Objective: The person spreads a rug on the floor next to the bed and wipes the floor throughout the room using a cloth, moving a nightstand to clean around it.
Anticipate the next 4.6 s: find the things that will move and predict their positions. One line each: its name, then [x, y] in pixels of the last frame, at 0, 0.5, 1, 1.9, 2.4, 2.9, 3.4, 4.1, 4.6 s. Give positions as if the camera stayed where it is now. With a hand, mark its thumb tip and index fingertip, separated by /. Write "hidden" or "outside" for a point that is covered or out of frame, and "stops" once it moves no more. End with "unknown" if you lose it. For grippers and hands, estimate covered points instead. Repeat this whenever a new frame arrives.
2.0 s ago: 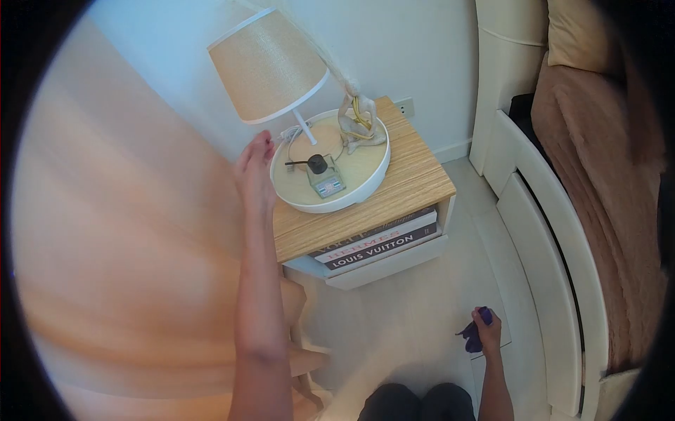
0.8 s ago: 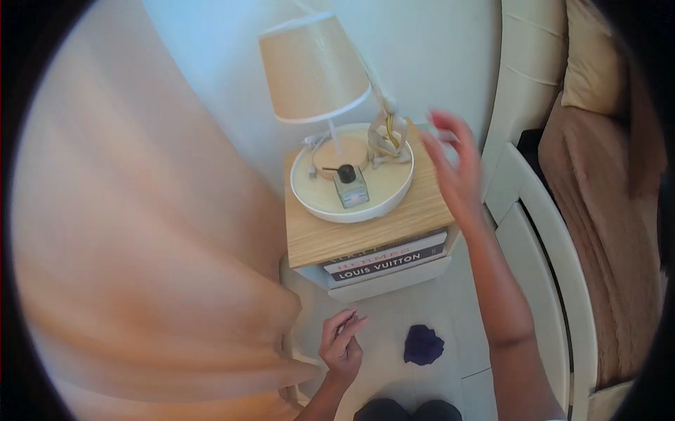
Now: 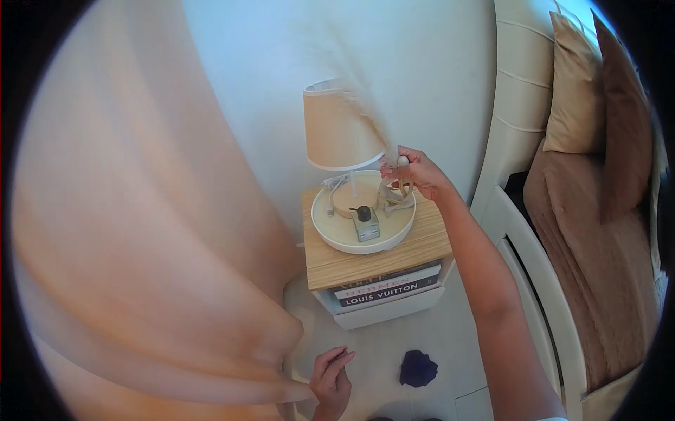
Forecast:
purple cleaning cloth: [418, 368] [418, 368] [418, 368] [418, 368] [418, 368] [418, 362] [301, 378] [369, 349] [352, 334]
left hand: [343, 362]/[352, 354] [309, 309]/[311, 302] [363, 190]/[349, 174] [353, 188]/[346, 188] [313, 214]/[308, 204] [335, 400]/[332, 393] [338, 409]/[334, 402] [337, 405]/[335, 394] [343, 404]/[340, 394]
right hand: [384, 171]/[381, 158] [381, 165]/[384, 153] [381, 157]/[379, 150] [384, 167]/[389, 154] [398, 182]/[414, 151] [420, 372]/[416, 364] [301, 383]/[296, 380] [369, 358]/[367, 347] [345, 334]/[344, 327]

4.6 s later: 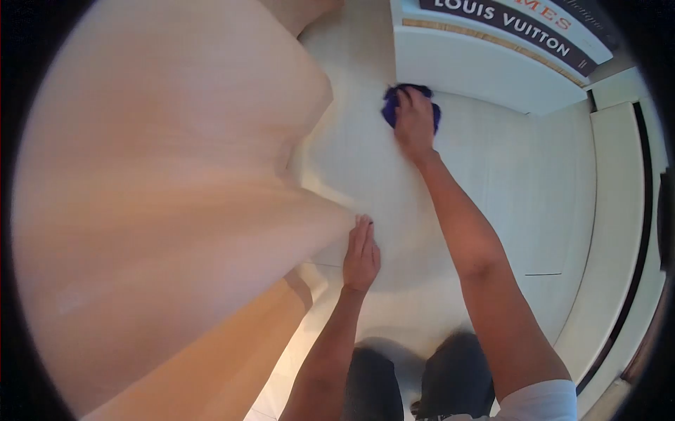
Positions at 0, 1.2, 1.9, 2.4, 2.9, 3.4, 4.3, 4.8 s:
purple cleaning cloth: [409, 107] [464, 323] [496, 246] [422, 345] [360, 382] [409, 368] outside outside
left hand: [372, 242]/[370, 222] [381, 255]/[391, 235] [378, 246]/[389, 225] [308, 341]/[319, 333] [304, 340]/[317, 339] [303, 342]/[317, 339] [302, 348]/[317, 350] [260, 340]/[262, 332]
right hand: [394, 108]/[393, 95] [428, 332]/[452, 318] [462, 240]/[481, 222] [393, 334]/[422, 330] [338, 380]/[357, 373] [382, 343]/[404, 342] [349, 402]/[364, 410] outside

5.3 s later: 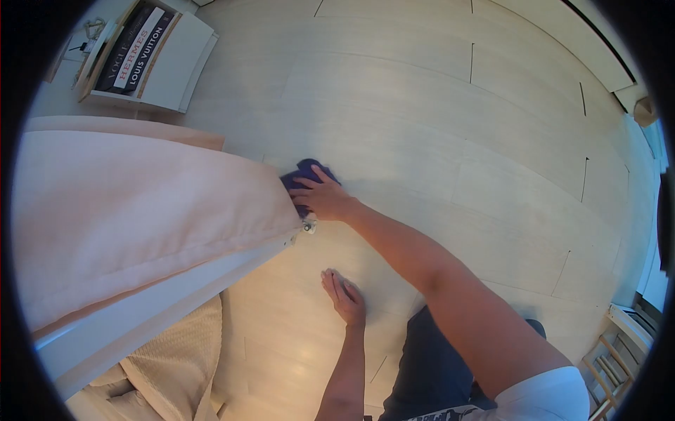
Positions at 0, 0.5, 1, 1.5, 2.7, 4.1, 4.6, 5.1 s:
purple cleaning cloth: [308, 183] [340, 267] [590, 284] [494, 221] [443, 34] [445, 131] [521, 225] [363, 261]
left hand: [346, 283]/[332, 272] [327, 299]/[325, 295] [395, 288]/[393, 297] [513, 255]/[506, 260] [509, 256]/[508, 250] [404, 188]/[401, 190] [376, 291]/[374, 290] [376, 293]/[374, 290]
right hand: [314, 210]/[300, 196] [342, 285]/[336, 277] [581, 274]/[591, 272] [488, 242]/[490, 223] [430, 35]/[428, 24] [436, 146]/[433, 135] [519, 220]/[522, 210] [354, 283]/[338, 266]

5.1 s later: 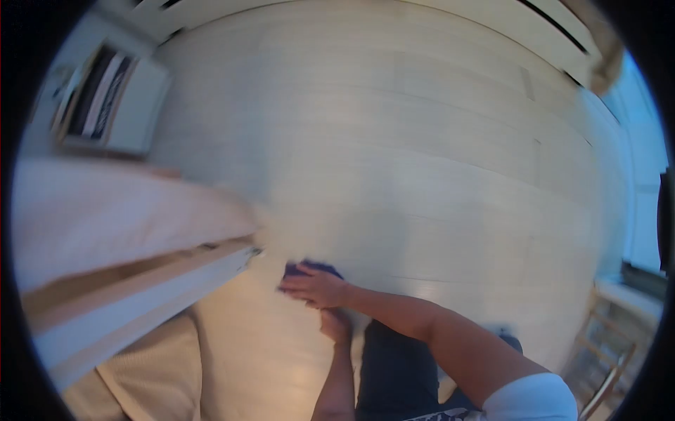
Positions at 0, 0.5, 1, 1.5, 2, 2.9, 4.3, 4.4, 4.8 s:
purple cleaning cloth: [310, 278] [560, 290] [557, 249] [583, 263] [579, 259] [552, 198] [599, 195] [600, 191] [591, 136]
left hand: [331, 307]/[329, 304] [391, 267]/[390, 269] [492, 258]/[485, 256] [491, 258]/[485, 257] [535, 267]/[536, 264] [543, 260]/[543, 259] [570, 177]/[569, 176] stops
right hand: [305, 298]/[287, 285] [551, 282]/[560, 276] [549, 258]/[554, 245] [581, 261]/[587, 253] [576, 263]/[581, 251] [548, 212]/[550, 202] [597, 190]/[601, 184] [601, 183]/[604, 181] [590, 129]/[591, 126]

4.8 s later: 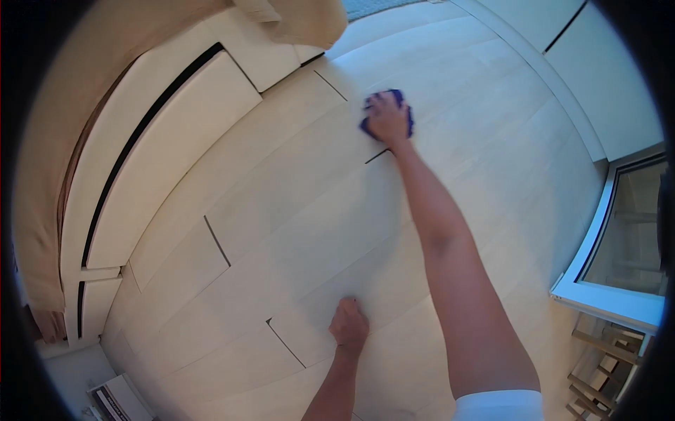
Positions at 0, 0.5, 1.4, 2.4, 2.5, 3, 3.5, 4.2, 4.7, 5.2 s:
purple cleaning cloth: [387, 115] [522, 245] outside [561, 330] [541, 367] [583, 351] [602, 292] [596, 288] [571, 351] [533, 369]
left hand: [354, 301]/[353, 301] [351, 302]/[348, 301] [425, 417]/[425, 414] [463, 402]/[458, 400] [464, 401]/[459, 400] [504, 393]/[502, 390] [534, 378]/[534, 378] [534, 377]/[533, 378] [531, 378]/[531, 377] outside
right hand: [372, 109]/[374, 97] [508, 247]/[516, 229] outside [553, 335]/[562, 321] [533, 372]/[540, 360] [586, 340]/[591, 339] [600, 294]/[602, 286] [592, 291]/[595, 282] [564, 353]/[568, 343] [523, 372]/[532, 361]

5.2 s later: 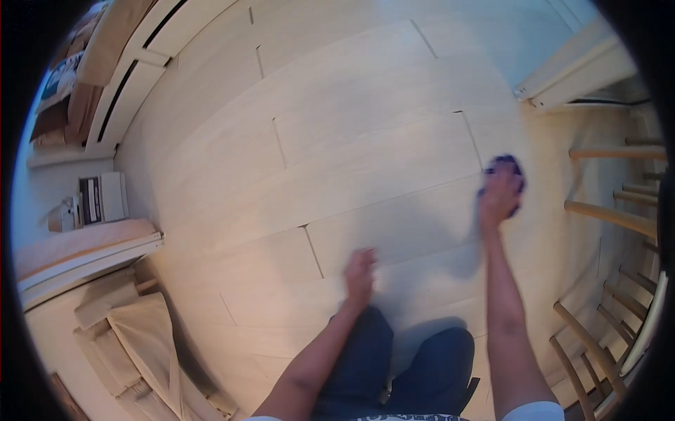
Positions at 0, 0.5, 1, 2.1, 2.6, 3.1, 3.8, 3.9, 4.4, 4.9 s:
purple cleaning cloth: [503, 184] [374, 236] [239, 184] [513, 304] [502, 308] [534, 319] [533, 370] [552, 360] [584, 340] [554, 350]
left hand: [370, 253]/[373, 249] [268, 272]/[270, 272] [270, 272]/[270, 272] [277, 268]/[279, 266] [467, 291]/[466, 290] [468, 289]/[465, 288] [466, 288]/[462, 286] [472, 295]/[468, 293] [495, 346]/[499, 343] [495, 343]/[497, 341]
right hand: [488, 180]/[500, 165] [375, 250]/[370, 232] [239, 195]/[235, 179] [496, 310]/[503, 294] [492, 319]/[496, 303] [528, 317]/[540, 307] [528, 366]/[538, 361] [550, 352]/[559, 350] [577, 343]/[586, 339] [547, 353]/[557, 352]

